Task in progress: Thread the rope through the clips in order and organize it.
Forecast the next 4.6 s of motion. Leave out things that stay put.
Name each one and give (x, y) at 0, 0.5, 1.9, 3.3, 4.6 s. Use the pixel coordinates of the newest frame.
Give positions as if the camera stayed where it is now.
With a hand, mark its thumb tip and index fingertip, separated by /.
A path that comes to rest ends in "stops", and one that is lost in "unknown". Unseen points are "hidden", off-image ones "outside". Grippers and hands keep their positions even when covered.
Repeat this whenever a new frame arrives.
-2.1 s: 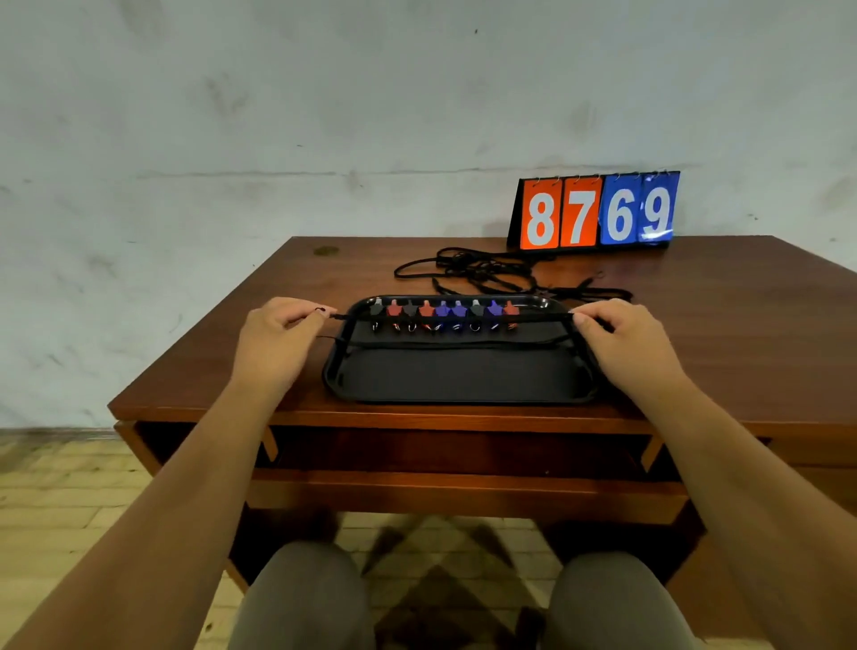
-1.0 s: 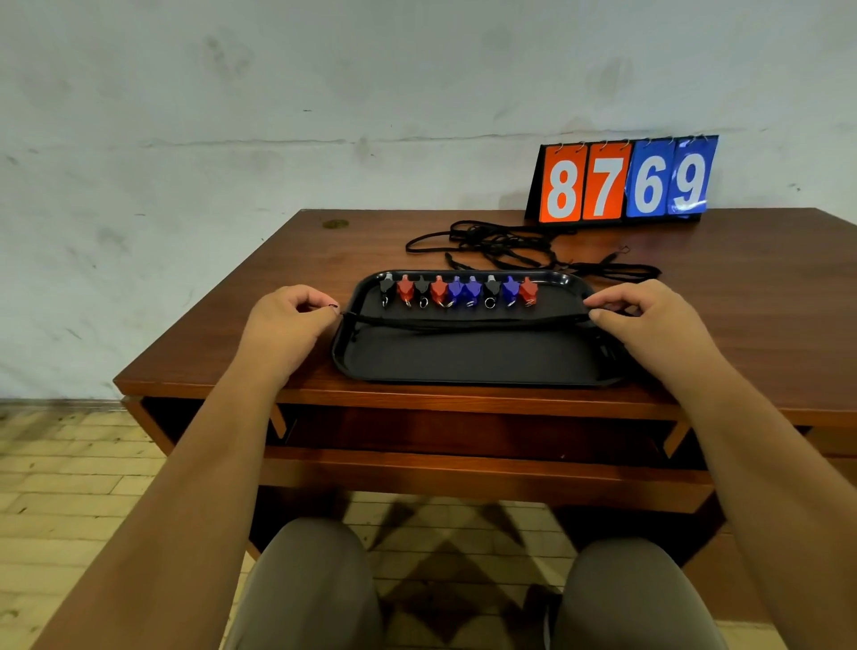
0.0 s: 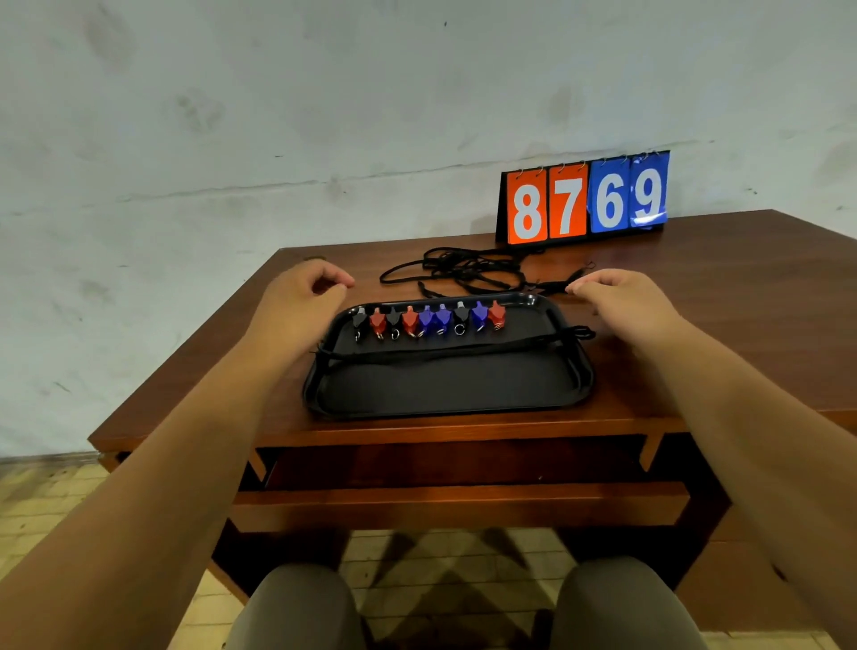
black lanyard rope: (549, 287) (549, 287) (612, 254) (463, 257) (440, 344)
left hand: (340, 284)/(355, 281) (507, 261)/(517, 263) (587, 235)/(605, 234) (333, 238)/(349, 230) (313, 338)/(321, 328)
right hand: (574, 278)/(564, 283) (596, 277)/(585, 282) (593, 264)/(587, 256) (579, 283)/(581, 282) (575, 305)/(565, 314)

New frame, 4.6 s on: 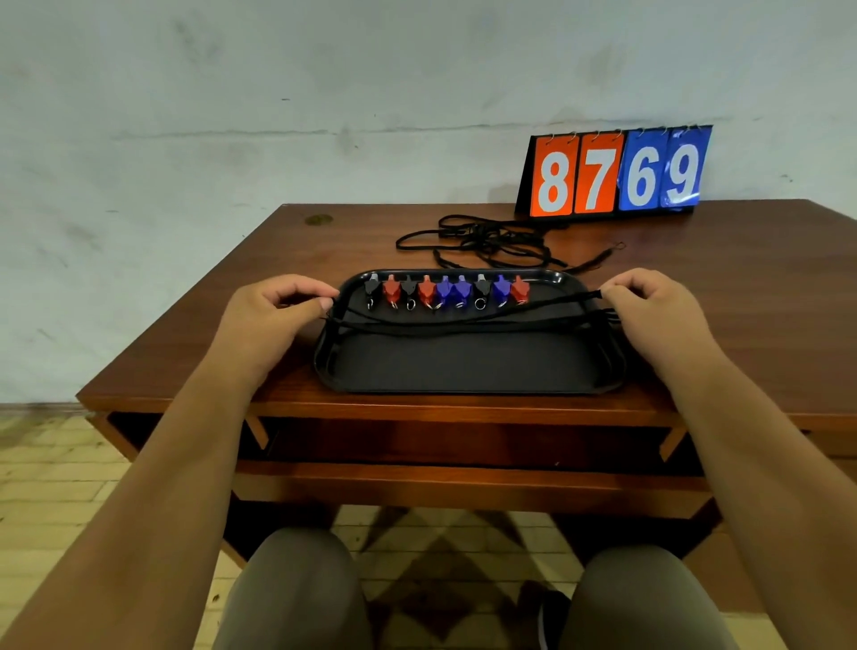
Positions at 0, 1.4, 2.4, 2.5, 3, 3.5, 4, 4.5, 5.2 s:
left hand: (327, 302)/(336, 292) (354, 325)/(355, 299) (341, 306)/(348, 301) (337, 299)/(346, 295) (408, 246)/(417, 251) (443, 264)/(461, 261) (499, 214)/(506, 214) (569, 236)/(578, 245) (614, 242)/(606, 250)
right hand: (611, 285)/(599, 294) (594, 289)/(580, 293) (596, 293)/(590, 306) (596, 291)/(590, 304) (611, 257)/(596, 270) (628, 258)/(612, 270) (627, 253)/(610, 268) (666, 255)/(645, 251) (665, 260)/(654, 247)

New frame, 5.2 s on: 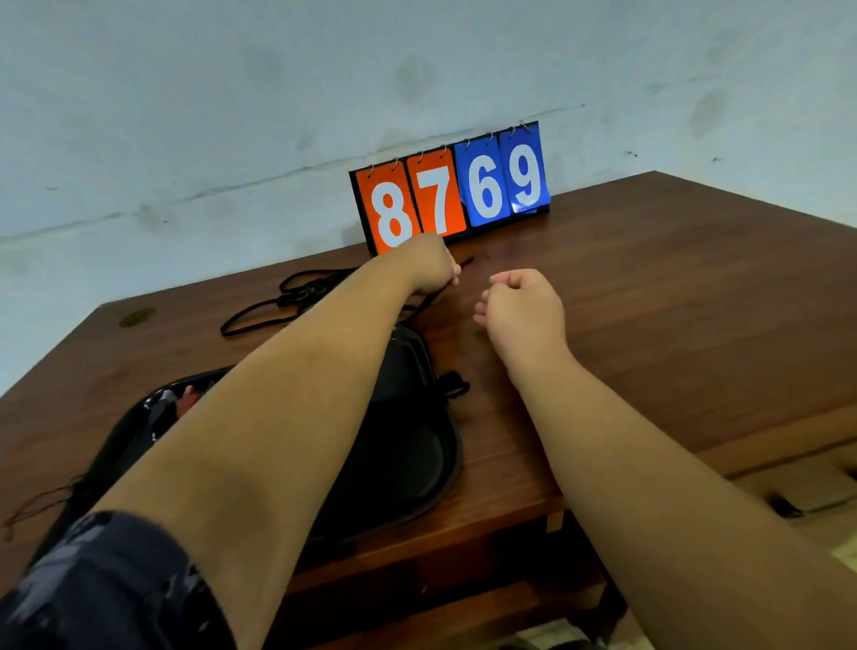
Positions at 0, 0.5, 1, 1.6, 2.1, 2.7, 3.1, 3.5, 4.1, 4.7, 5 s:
black lanyard rope: (428, 302) (463, 286) (439, 280) (290, 269) (242, 345) (279, 407) (285, 424) (299, 422) (299, 422) (299, 422) hidden
left hand: (458, 272)/(454, 282) (482, 224)/(488, 214) (358, 225)/(361, 216) (55, 281)/(73, 268) outside/(4, 378) (45, 494)/(43, 483) (56, 494)/(62, 494) (30, 479)/(46, 473) (1, 467)/(48, 464) (226, 318)/(247, 327) (352, 290)/(368, 293)
right hand: (497, 291)/(487, 276) (442, 287)/(448, 274) (440, 293)/(432, 305) (391, 288)/(386, 297) (391, 319)/(382, 304) (420, 362)/(412, 369) (410, 384)/(408, 388) (423, 371)/(416, 381) (434, 355)/(413, 370) (433, 294)/(426, 298) (432, 312)/(435, 313)

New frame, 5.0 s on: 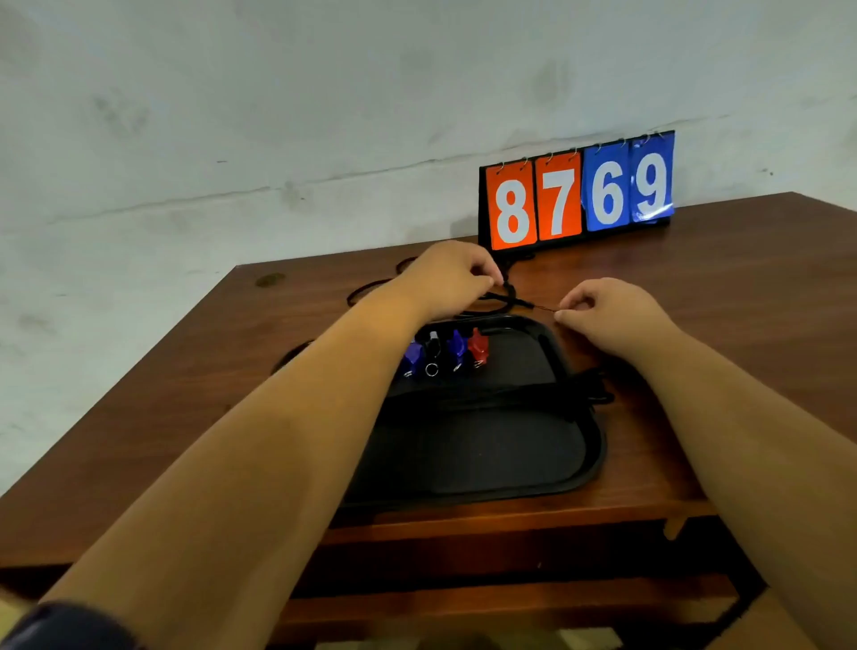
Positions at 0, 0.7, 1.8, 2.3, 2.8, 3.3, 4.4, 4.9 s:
black lanyard rope: (502, 299) (528, 283) (509, 222) (453, 183) (423, 159) (421, 223) (398, 230) (451, 255)
tangled bunch of black ropes: (490, 295) (490, 295) (490, 295) (529, 298) (538, 288) (541, 287) (541, 286) (518, 278)
left hand: (490, 277)/(502, 282) (573, 238)/(566, 251) (432, 130)/(443, 139) (331, 40)/(346, 49) (251, 14)/(270, 21) (254, 134)/(285, 136) (244, 163)/(269, 160) (466, 209)/(467, 202)
right hand: (556, 308)/(556, 310) (565, 282)/(565, 258) (565, 298)/(562, 307) (544, 295)/(539, 297) (546, 251)/(540, 245) (546, 241)/(545, 241) (540, 247)/(529, 259) (492, 205)/(478, 216)

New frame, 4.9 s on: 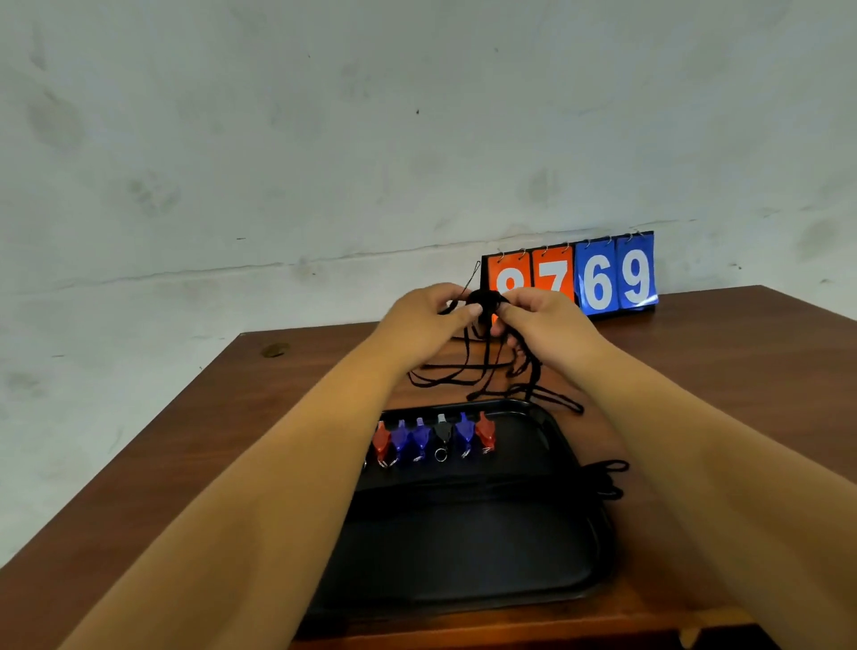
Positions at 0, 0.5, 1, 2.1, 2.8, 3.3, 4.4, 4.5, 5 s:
black lanyard rope: (462, 342) (439, 329) (423, 360) (402, 361) (410, 356) (407, 405) (428, 475) stops
tangled bunch of black ropes: (526, 369) (553, 365) (569, 378) (561, 393) stops
left hand: (477, 303)/(477, 294) (434, 276)/(438, 306) (395, 261)/(398, 294) (333, 220)/(360, 242) (219, 360)/(225, 354) (224, 437)/(228, 423) (234, 481)/(240, 486) (235, 483)/(237, 486) (227, 473)/(240, 474)
right hand: (501, 300)/(487, 308) (539, 289)/(524, 300) (573, 304)/(561, 315) (461, 258)/(456, 264) (581, 369)/(571, 365) (587, 390)/(572, 373) (608, 440)/(594, 440) stops

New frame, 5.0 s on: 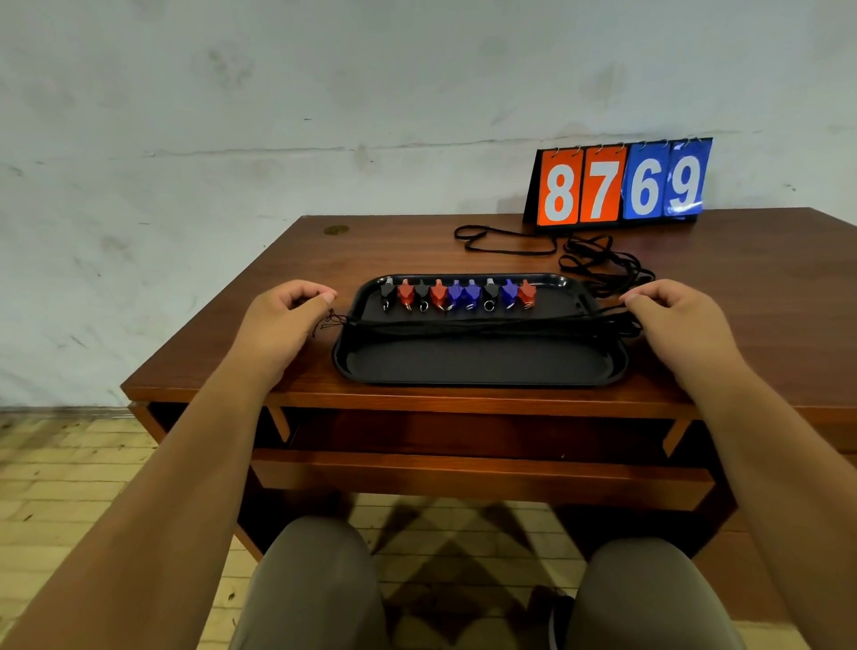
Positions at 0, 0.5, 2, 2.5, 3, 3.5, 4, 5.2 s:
black lanyard rope: (502, 241) (502, 241) (502, 241) (502, 241) (502, 241) (502, 241) (516, 243) (564, 192)
left hand: (327, 291)/(335, 295) (323, 287)/(334, 295) (339, 302)/(345, 308) (349, 269)/(359, 275) (480, 226)/(482, 235) (540, 222)/(545, 227) (494, 227)/(492, 227) (560, 147)/(562, 144)
right hand: (632, 291)/(621, 296) (629, 287)/(611, 295) (595, 304)/(592, 310) (619, 274)/(602, 284) (628, 234)/(616, 240) (633, 217)/(622, 223) (639, 221)/(628, 225) (608, 178)/(598, 173)

